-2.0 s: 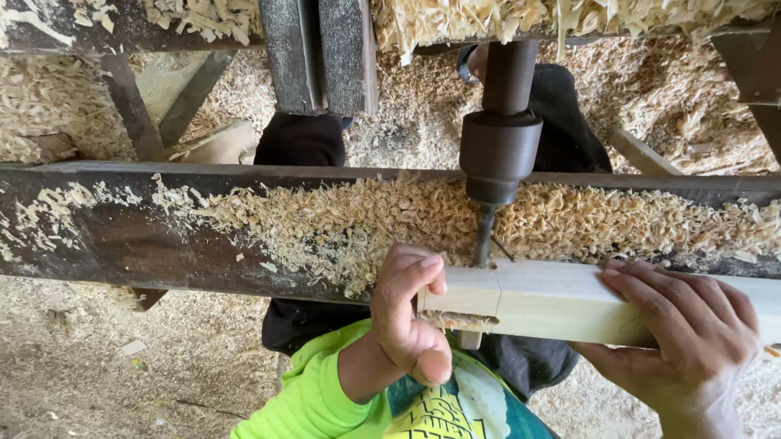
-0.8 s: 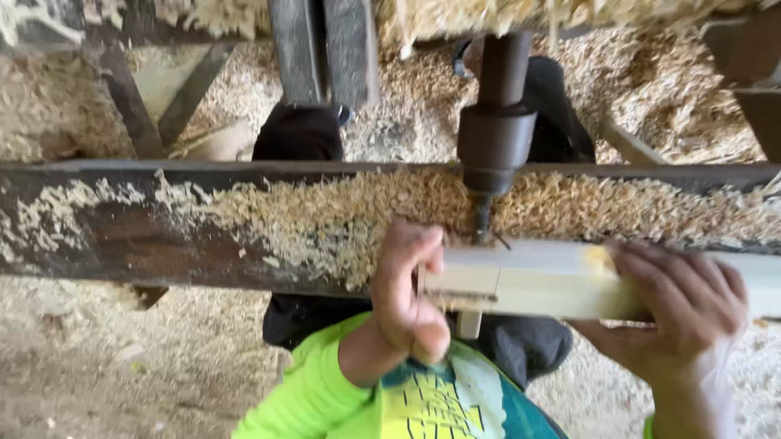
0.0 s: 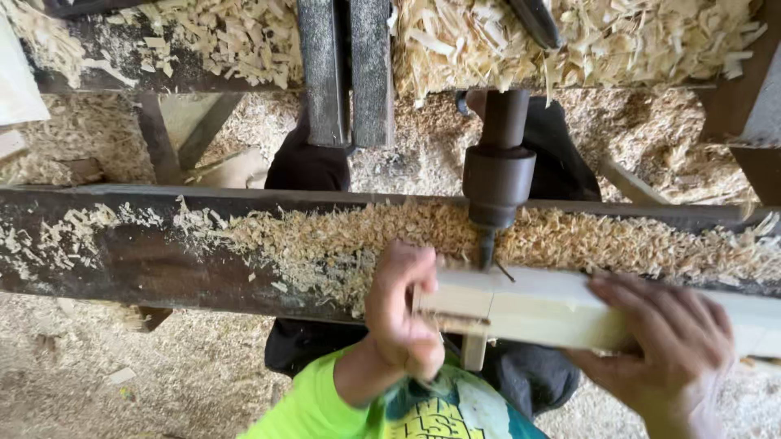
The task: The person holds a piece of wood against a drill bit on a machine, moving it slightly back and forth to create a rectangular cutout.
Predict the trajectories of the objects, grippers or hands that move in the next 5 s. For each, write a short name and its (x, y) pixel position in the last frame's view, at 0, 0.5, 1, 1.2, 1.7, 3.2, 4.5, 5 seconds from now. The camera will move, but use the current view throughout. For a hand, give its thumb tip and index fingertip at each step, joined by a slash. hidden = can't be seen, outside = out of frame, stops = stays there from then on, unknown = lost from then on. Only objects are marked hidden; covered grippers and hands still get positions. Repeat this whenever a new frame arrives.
pale wooden beam: (610, 313) (648, 311) (654, 299) (650, 306) (664, 330) (669, 337) (641, 303) (643, 328)
left hand: (427, 344)/(431, 245) (462, 337)/(465, 237) (478, 354)/(466, 240) (475, 383)/(467, 274) (489, 375)/(489, 273) (506, 337)/(498, 296) (458, 311)/(450, 298) (463, 323)/(458, 321)
right hand: (564, 313)/(604, 275) (585, 302)/(629, 262) (572, 316)/(614, 270) (567, 314)/(609, 277) (575, 318)/(614, 286) (574, 333)/(610, 296) (558, 313)/(595, 285) (555, 332)/(591, 297)

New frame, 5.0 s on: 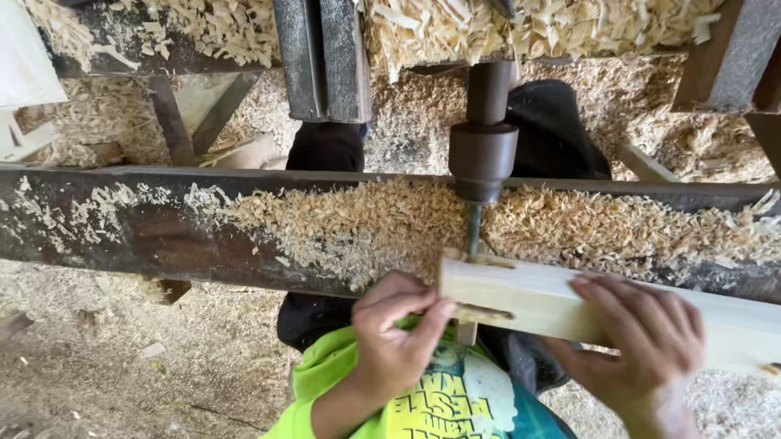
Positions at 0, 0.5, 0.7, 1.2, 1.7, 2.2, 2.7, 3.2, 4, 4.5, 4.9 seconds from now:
pale wooden beam: (622, 313) (575, 303) (577, 298) (602, 308) (621, 305) (635, 305) (640, 307) (639, 283) (628, 276) (599, 306) (587, 278)
left hand: (446, 307)/(442, 305) (419, 317)/(412, 313) (415, 306)/(410, 302) (436, 301)/(429, 302) (461, 317)/(452, 316) (466, 304)/(460, 303) (470, 303)/(462, 298) (467, 298)/(458, 292) (457, 300)/(444, 242) (409, 276)/(423, 216) (407, 284)/(425, 231)
right hand: (538, 318)/(573, 283) (524, 317)/(556, 279) (529, 312)/(564, 279) (539, 311)/(572, 278) (553, 318)/(579, 283) (560, 313)/(593, 277) (564, 306)/(601, 269) (563, 301)/(601, 266) (542, 286)/(572, 254) (523, 279)/(555, 247) (525, 296)/(553, 265)

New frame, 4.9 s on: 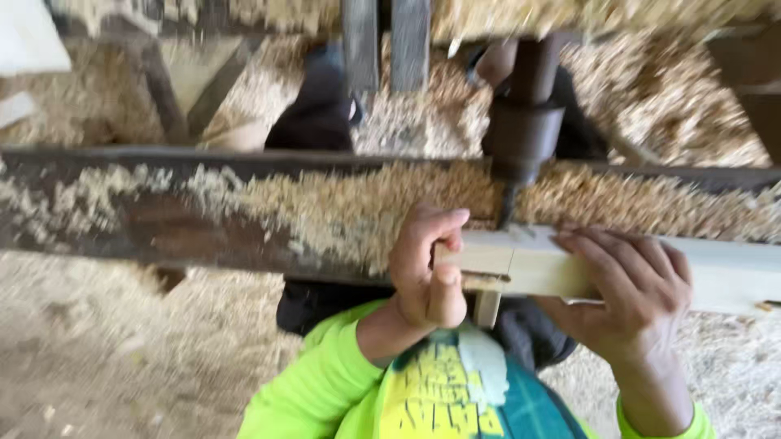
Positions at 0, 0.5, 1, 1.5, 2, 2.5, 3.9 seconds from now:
pale wooden beam: (616, 268) (617, 299) (640, 299) (664, 283) (680, 282) (663, 283) (659, 353)
left hand: (450, 277)/(461, 226) (434, 283)/(446, 247) (474, 295)/(483, 259) (482, 295)/(489, 250) (515, 301)/(518, 259) (498, 307)/(502, 262) (483, 386)/(456, 331)
right hand: (545, 288)/(573, 258) (523, 294)/(555, 262) (560, 303)/(592, 267) (571, 290)/(598, 257) (586, 292)/(614, 256) (577, 296)/(605, 256) (693, 335)/outside

